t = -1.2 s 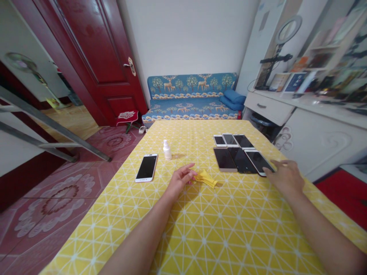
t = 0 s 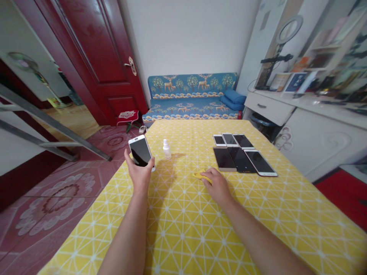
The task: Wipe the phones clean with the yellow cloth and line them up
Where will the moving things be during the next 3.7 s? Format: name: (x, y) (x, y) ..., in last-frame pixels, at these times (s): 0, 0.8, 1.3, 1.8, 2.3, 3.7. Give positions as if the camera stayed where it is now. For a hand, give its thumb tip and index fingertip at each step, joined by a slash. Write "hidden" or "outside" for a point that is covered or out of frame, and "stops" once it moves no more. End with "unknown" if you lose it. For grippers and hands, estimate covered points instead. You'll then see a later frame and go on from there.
white smartphone with black screen: (141, 152) (188, 169) (195, 172) (191, 170) (196, 175) (197, 177)
yellow cloth: (201, 176) (208, 169) (203, 167) (195, 176) (192, 174) (192, 178)
left hand: (156, 158)/(127, 148) (189, 171)/(190, 163) (187, 168)/(196, 167) (185, 166)/(194, 166) (190, 171)/(196, 172) (195, 175)/(200, 178)
right hand: (204, 178)/(199, 175) (212, 167)/(210, 165) (208, 170)/(203, 166) (201, 181)/(193, 178) (198, 181)/(189, 175) (200, 185)/(190, 181)

